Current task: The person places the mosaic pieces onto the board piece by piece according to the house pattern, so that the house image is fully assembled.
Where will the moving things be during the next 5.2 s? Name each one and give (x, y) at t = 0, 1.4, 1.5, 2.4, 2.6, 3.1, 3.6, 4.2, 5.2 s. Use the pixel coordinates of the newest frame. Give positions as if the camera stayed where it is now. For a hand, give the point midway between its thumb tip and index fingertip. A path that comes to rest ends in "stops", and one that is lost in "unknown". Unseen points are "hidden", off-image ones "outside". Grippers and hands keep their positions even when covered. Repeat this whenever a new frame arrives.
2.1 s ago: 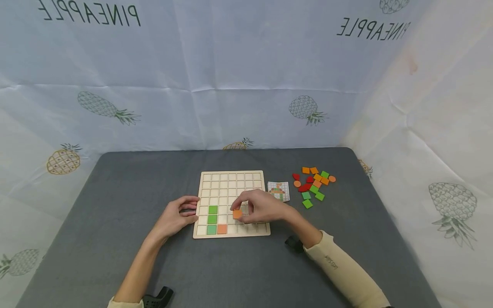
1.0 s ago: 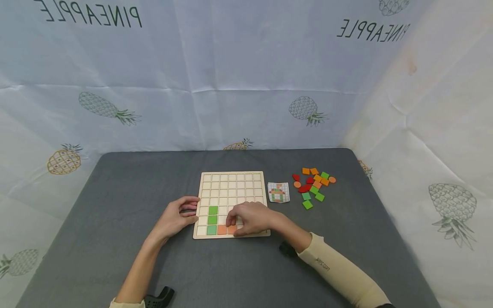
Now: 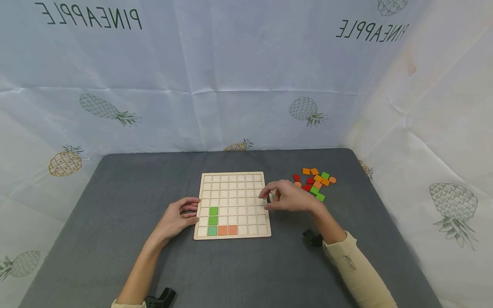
mint green square tile: (306, 196) (306, 196) (306, 196) (296, 190) (286, 189) (261, 199) (244, 209) stops
right hand: (263, 206) (310, 200) (310, 200) (297, 193) (288, 193) (260, 203) (243, 213) (242, 213) (282, 204)

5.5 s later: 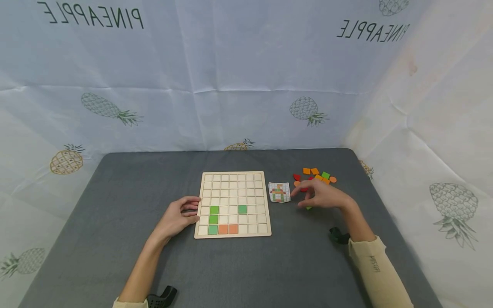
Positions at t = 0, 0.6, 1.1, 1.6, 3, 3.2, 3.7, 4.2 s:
green square tile: (309, 207) (308, 205) (307, 206) (294, 201) (242, 218) stops
right hand: (297, 204) (309, 210) (309, 209) (295, 205) (241, 223) (241, 223) (246, 222) (258, 212)

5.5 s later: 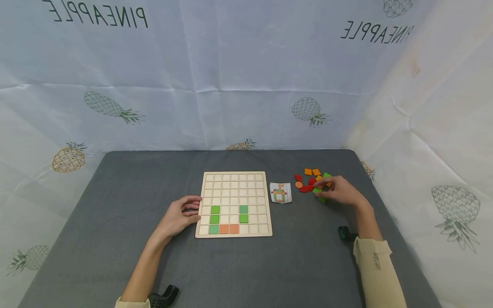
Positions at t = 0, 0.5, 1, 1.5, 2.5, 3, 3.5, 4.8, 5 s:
green square tile: (317, 191) (316, 191) (316, 192) (306, 193) (262, 209) (246, 222) (243, 228) stops
right hand: (317, 193) (317, 195) (317, 194) (308, 197) (261, 215) (245, 228) (242, 233) (282, 204) (297, 199)

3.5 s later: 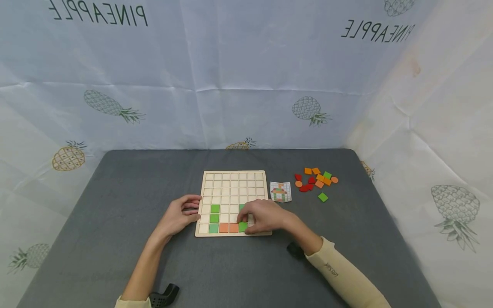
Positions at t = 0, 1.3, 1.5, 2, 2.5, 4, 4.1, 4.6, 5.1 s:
orange square tile: (327, 181) (327, 181) (327, 181) (327, 181) (327, 181) (327, 186) (328, 186) (317, 180) (282, 181)
right hand: (241, 232) (282, 203) (296, 199) (320, 197) (326, 198) (329, 188) (329, 188) (317, 184) (280, 186)

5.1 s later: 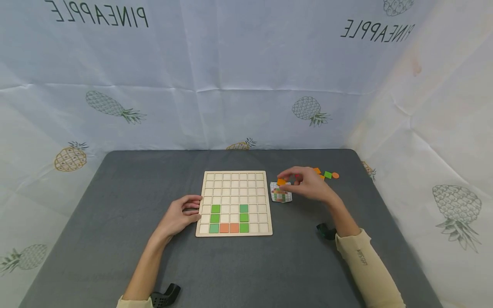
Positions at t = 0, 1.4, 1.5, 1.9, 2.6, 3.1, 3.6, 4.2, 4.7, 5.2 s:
orange square tile: (282, 181) (216, 199) stops
orange square tile: (308, 171) (308, 171) (308, 171) (308, 171) (308, 171) (308, 171) (308, 171) (307, 170) (294, 166) (267, 173)
right hand: (280, 186) (212, 203) (211, 203) (214, 204) (254, 186) (295, 171) (311, 171) (308, 170) (294, 167) (265, 177)

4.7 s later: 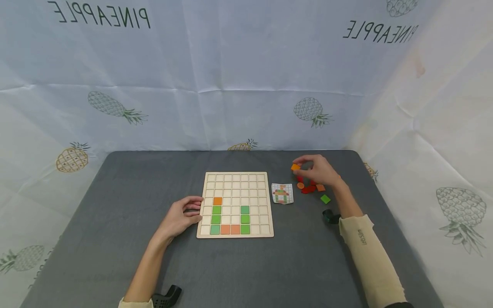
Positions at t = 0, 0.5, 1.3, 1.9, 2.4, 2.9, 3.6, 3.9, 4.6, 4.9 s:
orange square tile: (296, 167) (269, 175) (230, 197) (226, 200) stops
orange square tile: (318, 172) (318, 172) (318, 172) (318, 172) (318, 172) (318, 172) (318, 172) (318, 172) (306, 169) (286, 171)
right hand: (295, 168) (267, 178) (227, 202) (223, 204) (231, 199) (263, 179) (313, 167) (318, 171) (305, 169) (284, 173)

